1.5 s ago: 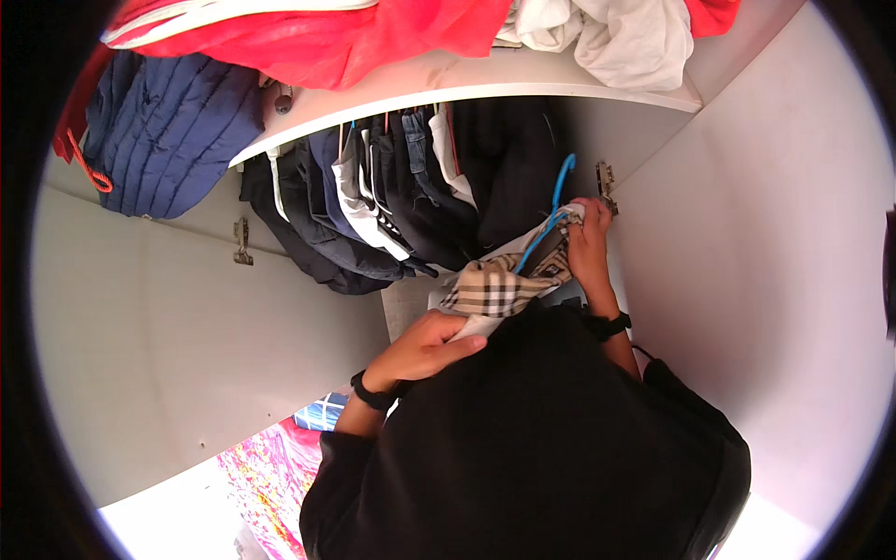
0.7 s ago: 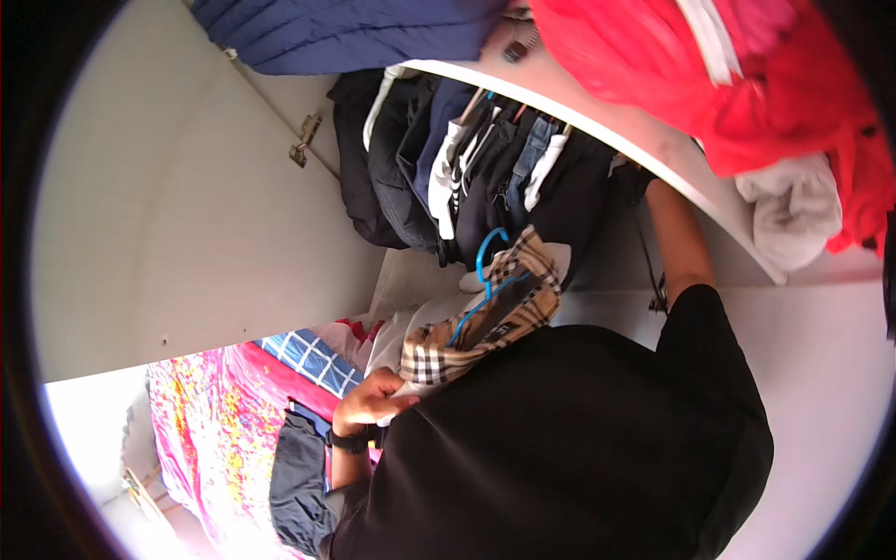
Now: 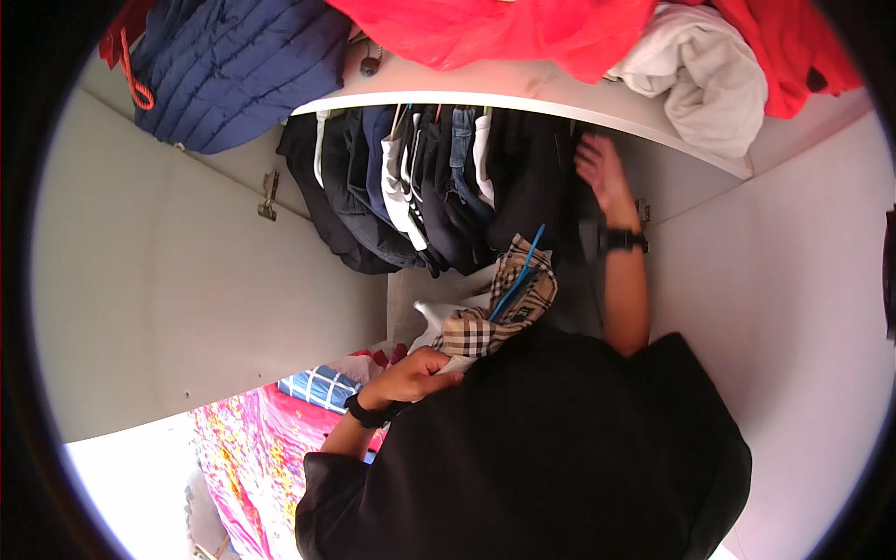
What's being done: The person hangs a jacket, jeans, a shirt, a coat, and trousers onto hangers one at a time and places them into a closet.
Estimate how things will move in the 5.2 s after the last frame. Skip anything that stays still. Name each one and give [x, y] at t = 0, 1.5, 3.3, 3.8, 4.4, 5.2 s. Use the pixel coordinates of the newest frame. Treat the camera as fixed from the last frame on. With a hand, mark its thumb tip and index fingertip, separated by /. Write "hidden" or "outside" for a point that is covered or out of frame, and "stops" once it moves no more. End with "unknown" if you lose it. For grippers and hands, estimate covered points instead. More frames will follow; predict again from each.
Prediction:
white shirt with plaid collar: [479, 319] [556, 234] hidden hidden hidden hidden
black trousers: hidden hidden [368, 532] [371, 537] [400, 511] [408, 538]
thin blue hanger: hidden hidden [259, 405] [261, 415] [254, 456] [455, 516]
left hand: [460, 373]/[434, 379] [584, 165]/[570, 149] [416, 469]/[430, 471] [455, 463]/[462, 467] [483, 442]/[495, 442] [452, 516]/[458, 518]
right hand: [598, 134]/[584, 133] [574, 132]/[577, 126] [274, 422]/[267, 418] [277, 436]/[271, 432] [253, 460]/[251, 452] [373, 521]/[364, 534]

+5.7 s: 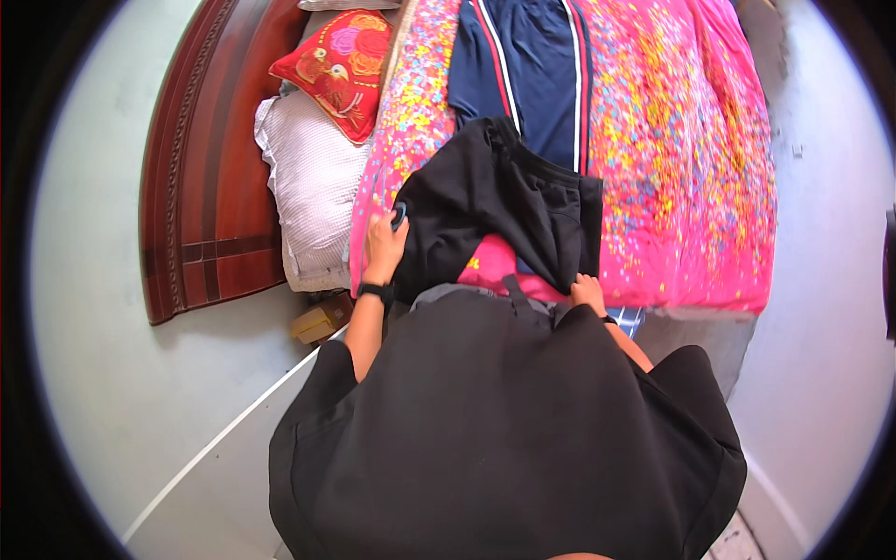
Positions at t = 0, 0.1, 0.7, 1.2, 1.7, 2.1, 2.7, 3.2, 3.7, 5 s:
black trousers: [490, 196] [515, 221] [534, 242] [502, 255] [516, 261] [535, 262] [578, 267] [546, 271] [564, 318] [344, 529]
thin blue hanger: [393, 213] [415, 201] [452, 213] [399, 257] [538, 205] [622, 258] [632, 261] [572, 220] [594, 255] [349, 499]
left hand: [406, 216]/[395, 208] [425, 199]/[414, 189] [455, 227]/[459, 221] [412, 272]/[409, 246] [528, 195]/[518, 199] [625, 229]/[617, 243] [624, 229]/[591, 233] [574, 234]/[552, 224] [544, 196]/[550, 144] [372, 502]/[384, 496]
right hand: [573, 288]/[574, 289] [583, 310]/[584, 310] [581, 230]/[598, 221] [572, 263]/[567, 256] [543, 276]/[563, 272] [596, 249]/[601, 244] [686, 279]/[677, 258] [607, 280]/[639, 236] [641, 308]/[669, 314] [334, 468]/[333, 470]

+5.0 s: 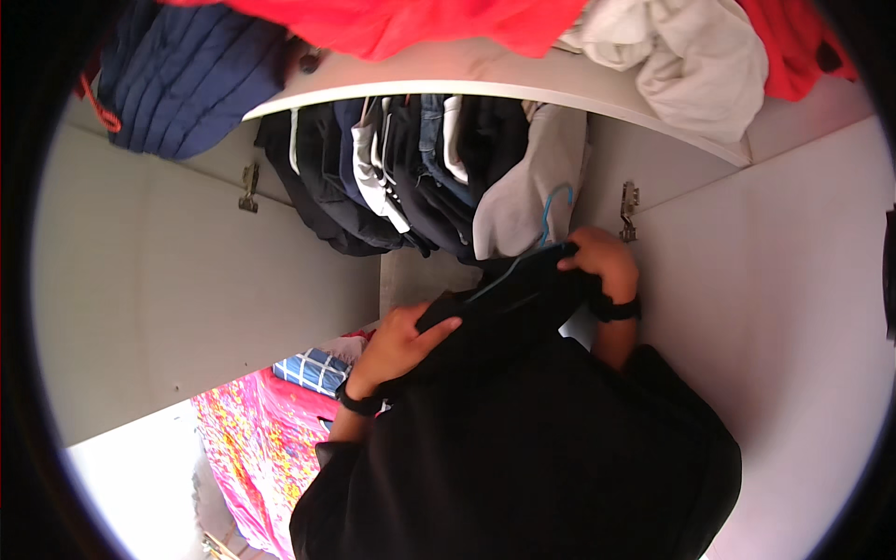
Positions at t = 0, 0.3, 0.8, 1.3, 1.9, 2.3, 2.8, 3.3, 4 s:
black trousers: [497, 311] [563, 229] [527, 226] [524, 221] [533, 197] hidden hidden hidden hidden
thin blue hanger: [525, 255] [556, 195] hidden hidden hidden hidden hidden hidden hidden
navy striped track pants: outside outside outside outside outside outside outside [308, 538] outside
purple hanger: hidden hidden hidden hidden hidden hidden [250, 473] [250, 473] [252, 452]
left hand: [455, 326]/[442, 323] [524, 304]/[525, 284] [588, 172]/[582, 155] [575, 161]/[561, 152] [349, 395]/[348, 397] [409, 439]/[385, 459] [393, 444]/[379, 442] [388, 445]/[388, 442] [368, 451]/[378, 448]
right hand: [560, 264]/[568, 244] [574, 153]/[583, 141] [598, 72]/[614, 60] [555, 85]/[567, 64] [356, 325]/[352, 304] [326, 438]/[317, 430] [310, 428]/[308, 420] [268, 408]/[266, 403] [260, 409]/[262, 404]

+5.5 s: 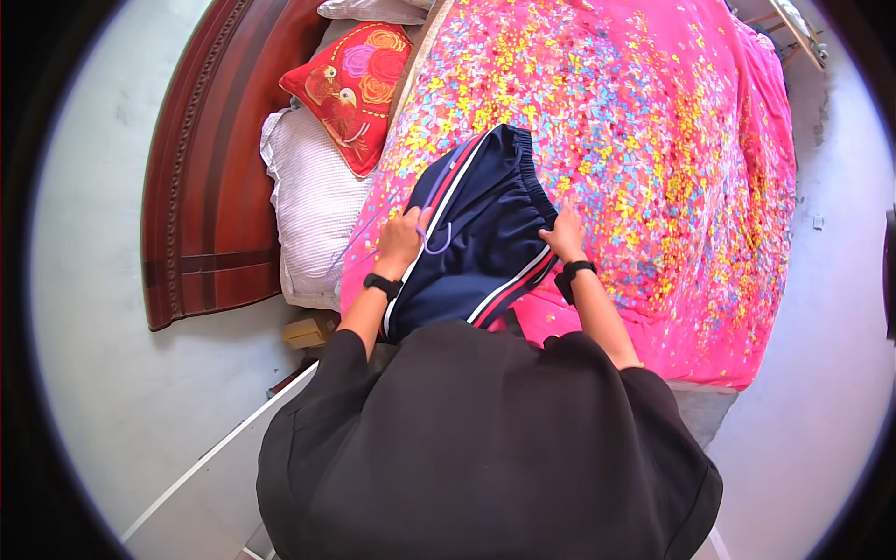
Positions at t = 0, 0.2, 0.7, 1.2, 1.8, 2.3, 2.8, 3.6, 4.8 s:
navy striped track pants: [476, 231] [466, 234] [462, 264] [458, 268] [443, 287] [439, 267] [449, 260] [469, 297] [447, 339]
purple hanger: [417, 227] [402, 214] [519, 212] [493, 257] [391, 336] [479, 327] [504, 347] [428, 399] [433, 390]
left hand: [436, 209]/[421, 221] [408, 214]/[399, 221] [531, 231]/[525, 204] [483, 256]/[482, 248] [391, 324]/[376, 325] [441, 334]/[452, 354] [498, 345]/[492, 342] [415, 388]/[403, 383] [430, 370]/[403, 346]
right hand: [544, 228]/[567, 199] [539, 226]/[543, 203] [501, 319]/[501, 319] [531, 315]/[540, 308] [539, 298]/[547, 293] [550, 283]/[553, 272] [570, 276]/[558, 273] [553, 311]/[552, 301] [521, 365]/[533, 362]

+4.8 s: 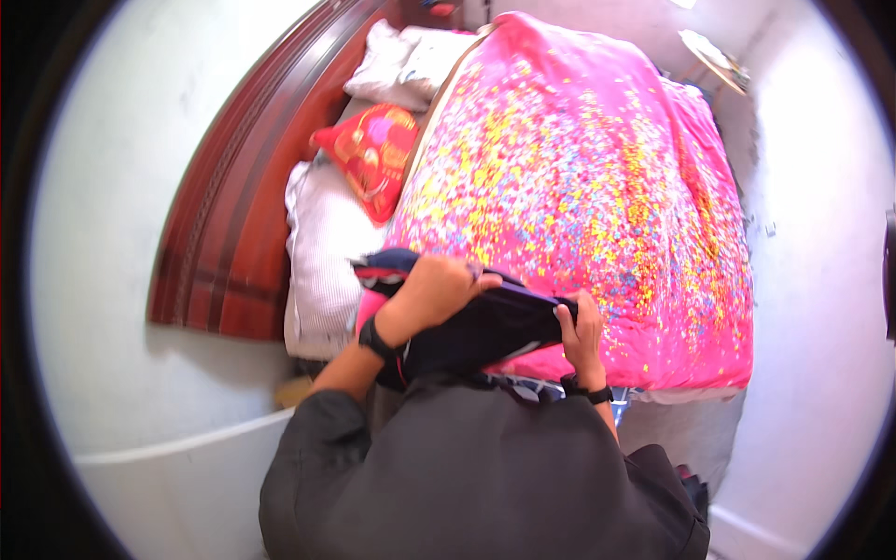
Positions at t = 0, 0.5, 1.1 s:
navy striped track pants: [483, 322] [493, 394] outside
purple hanger: [507, 286] [496, 415] outside
left hand: [498, 282]/[469, 276] [468, 363]/[454, 327] [505, 548]/[534, 528]
right hand: [559, 301]/[568, 299] [570, 462]/[554, 469] outside

